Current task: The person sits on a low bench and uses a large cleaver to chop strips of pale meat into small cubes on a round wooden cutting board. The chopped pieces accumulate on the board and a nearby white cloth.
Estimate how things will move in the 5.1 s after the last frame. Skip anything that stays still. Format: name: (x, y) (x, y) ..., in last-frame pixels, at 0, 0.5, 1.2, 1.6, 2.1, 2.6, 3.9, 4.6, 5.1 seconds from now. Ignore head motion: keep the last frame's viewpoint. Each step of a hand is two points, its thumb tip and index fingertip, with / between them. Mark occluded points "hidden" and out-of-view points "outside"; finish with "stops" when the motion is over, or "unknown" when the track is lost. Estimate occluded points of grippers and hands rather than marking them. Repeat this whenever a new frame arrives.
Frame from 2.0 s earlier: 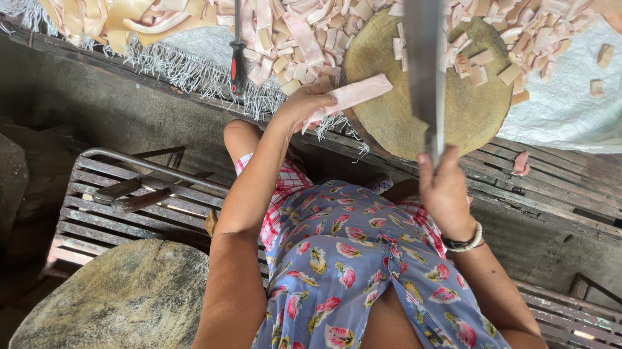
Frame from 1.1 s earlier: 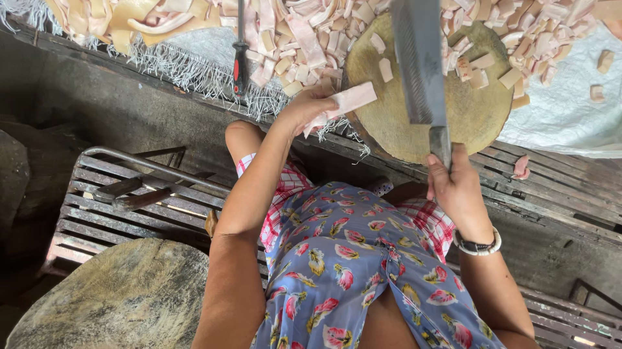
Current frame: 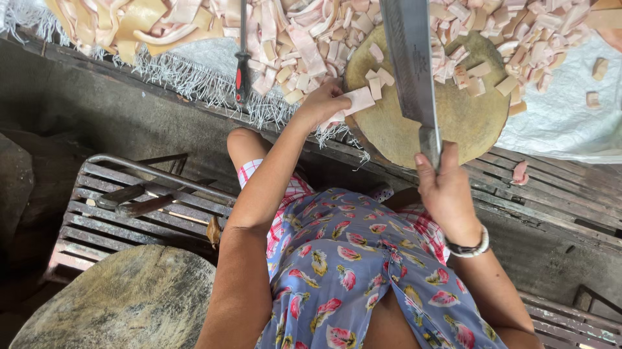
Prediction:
large steel cleaver: (413, 82) (416, 81) (402, 105) (423, 75) (421, 78) (400, 83) (373, 98) (424, 76) (401, 88)
pale meat strip: (350, 104) (355, 99) (352, 105) (358, 97) (359, 97) (364, 93) hidden hidden hidden
pale meat strip: (307, 49) (307, 49) (307, 49) (307, 49) (307, 49) (307, 49) (301, 42) (373, 93) (366, 94)
left hand: (348, 104)/(344, 100) (350, 99)/(347, 90) (342, 109)/(344, 94) (348, 99)/(343, 88) (353, 96)/(346, 88) (354, 94)/(348, 87) (313, 53)/(312, 42) (342, 115)/(353, 106) (338, 114)/(348, 108)
right hand: (419, 162)/(433, 152) (423, 156)/(434, 154) (414, 160)/(419, 159) (416, 153)/(434, 145) (421, 152)/(434, 147) (412, 155)/(422, 151) (399, 160)/(409, 154) (431, 146)/(440, 139) (418, 159)/(428, 153)

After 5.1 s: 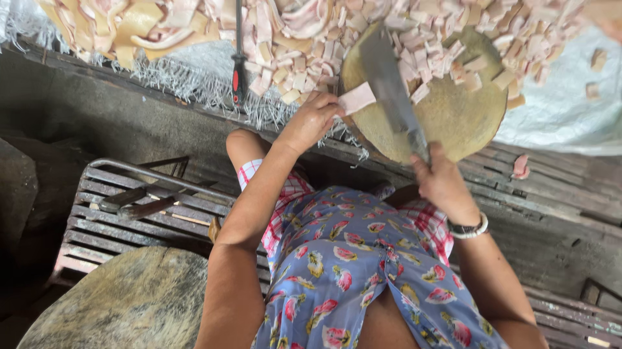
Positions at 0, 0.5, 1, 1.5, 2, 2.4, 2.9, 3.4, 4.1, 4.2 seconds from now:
large steel cleaver: (392, 92) (382, 96) (382, 97) (413, 74) (395, 73) (402, 78) (367, 101) (413, 54) (379, 65) (376, 82)
left hand: (331, 120)/(340, 113) (335, 122)/(345, 116) (343, 116)/(349, 113) (347, 116)/(348, 102) (347, 116)/(344, 104) (353, 114)/(349, 103) (347, 116)/(341, 106) (331, 46)/(335, 27) (319, 51)/(309, 22) (311, 61)/(308, 28)
right hand: (412, 161)/(422, 155) (407, 155)/(421, 150) (405, 159)/(420, 151) (412, 156)/(428, 147) (403, 159)/(422, 150) (416, 150)/(428, 147) (394, 164)/(409, 152) (425, 127)/(436, 121) (403, 137)/(412, 130) (401, 151)/(410, 143)

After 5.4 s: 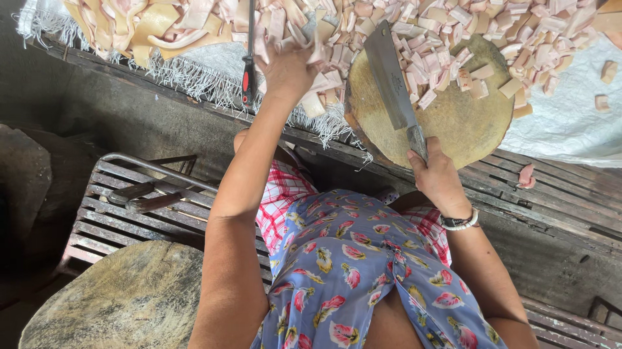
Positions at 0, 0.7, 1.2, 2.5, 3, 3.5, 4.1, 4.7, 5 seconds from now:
large steel cleaver: (394, 89) (438, 77) (425, 79) (413, 81) (392, 89) (382, 92) (379, 94) (378, 92) (385, 91)
pale meat strip: (313, 50) (360, 98) (359, 98) (356, 96) (355, 94) (355, 96) (357, 93) stops
left hand: (325, 65)/(313, 49) (349, 110)/(345, 99) (352, 105)/(347, 93) (350, 104)/(346, 92) (349, 103)/(344, 91) (346, 99)/(338, 90) (354, 95)/(343, 88) (349, 91)/(341, 85) (362, 97)/(351, 88)
right hand: (411, 152)/(425, 146) (435, 152)/(450, 143) (428, 154)/(440, 148) (428, 152)/(438, 150) (413, 155)/(426, 145) (406, 157)/(421, 145) (404, 158)/(421, 150) (402, 160)/(419, 149) (405, 160)/(417, 157)

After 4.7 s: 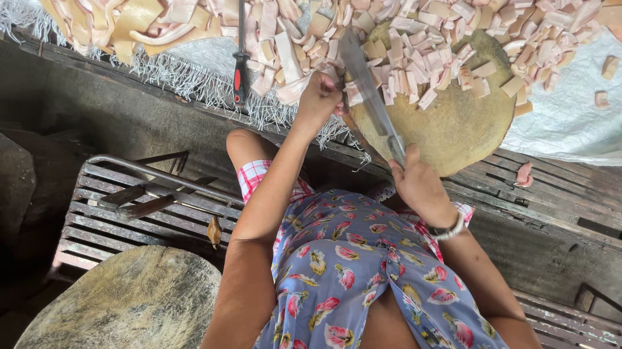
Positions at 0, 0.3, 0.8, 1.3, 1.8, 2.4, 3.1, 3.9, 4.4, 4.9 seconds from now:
large steel cleaver: (369, 92) (376, 91) (405, 76) (408, 76) (408, 76) (371, 93) (400, 81) (390, 83) (372, 95) (373, 91)
pale meat strip: (351, 94) (351, 90) (340, 81) (350, 87) (354, 82) (349, 83) (353, 82) (355, 77) hidden hidden
left hand: (341, 92)/(332, 85) (354, 97)/(342, 89) (350, 88)/(340, 80) (349, 82)/(332, 76) (349, 83)/(334, 74) (285, 79)/(278, 71) (345, 90)/(351, 70) (345, 84)/(341, 77) (341, 83)/(338, 79) (340, 82)/(338, 78)
right hand: (396, 160)/(412, 149) (399, 160)/(410, 157) (417, 146)/(428, 140) (418, 150)/(429, 146) (418, 150)/(428, 145) (400, 163)/(411, 152) (416, 158)/(425, 150) (408, 162)/(417, 152) (404, 164)/(416, 151) (411, 158)/(425, 141)

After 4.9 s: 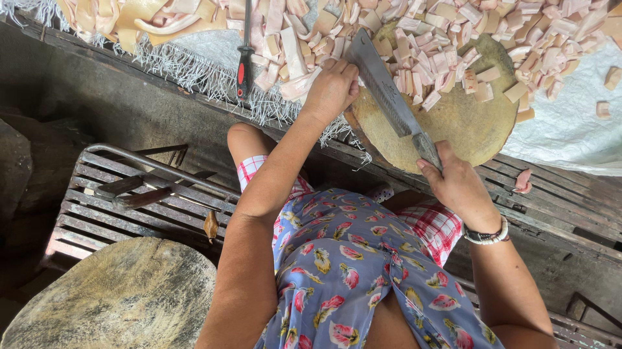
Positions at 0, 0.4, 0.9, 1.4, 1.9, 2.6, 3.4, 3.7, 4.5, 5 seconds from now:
large steel cleaver: (387, 92) (378, 80) (385, 95) (401, 109) (403, 115) (420, 131) (412, 118) (409, 118) (400, 106) (402, 103)
pale meat strip: (298, 85) (298, 85) (298, 85) (298, 85) (298, 85) (298, 85) (298, 85) (298, 85) (327, 80) (318, 69)
small meat scrap: hidden hidden hidden (364, 86) (359, 85) (359, 72) (508, 180) (528, 189) stops
left hand: (352, 81)/(351, 77) (352, 83)/(351, 78) (350, 83)/(349, 77) (352, 88)/(351, 82) (360, 88)/(359, 82) (363, 77)/(368, 68) (539, 170)/(529, 176) (582, 148)/outside (312, 101)/(307, 76) (307, 77)/(301, 73)
right hand: (420, 163)/(435, 147) (414, 147)/(430, 133) (419, 161)/(438, 148) (433, 177)/(450, 163) (429, 185)/(446, 174) (439, 199)/(456, 183) (433, 195)/(434, 192) (432, 197)/(440, 186) (426, 173)/(437, 165) (428, 176)/(435, 168)

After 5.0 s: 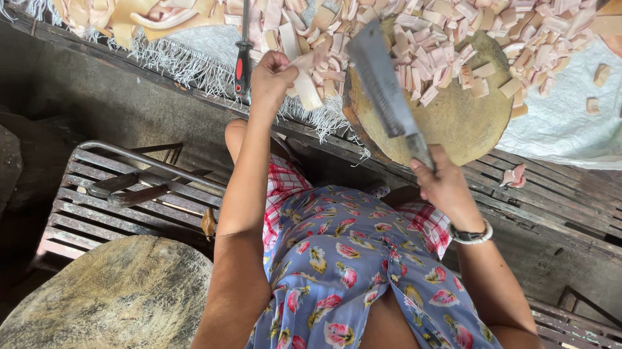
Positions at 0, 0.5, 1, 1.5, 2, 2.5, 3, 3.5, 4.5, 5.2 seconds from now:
large steel cleaver: (386, 92) (459, 65) (456, 74) (408, 109) (387, 112) (423, 80) (396, 95) (418, 69) (427, 67) (395, 67)
pale meat strip: (306, 61) (368, 101) (369, 92) (361, 97) (348, 100) (367, 85) (356, 88) (364, 80) (369, 80) (369, 80)
left hand: (294, 68)/(289, 64) (354, 116)/(351, 105) (350, 112)/(346, 101) (345, 113)/(341, 100) (343, 110)/(336, 103) (347, 94)/(341, 91) (339, 94)/(334, 91) (349, 88)/(344, 87) (354, 85)/(352, 76) (351, 80)/(345, 73)
right hand: (412, 163)/(419, 155) (458, 123)/(468, 120) (442, 150)/(455, 133) (430, 176)/(439, 168) (420, 182)/(428, 172) (430, 153)/(440, 145) (416, 155)/(432, 146) (416, 148)/(435, 140) (435, 146)/(447, 139) (409, 148)/(429, 137)

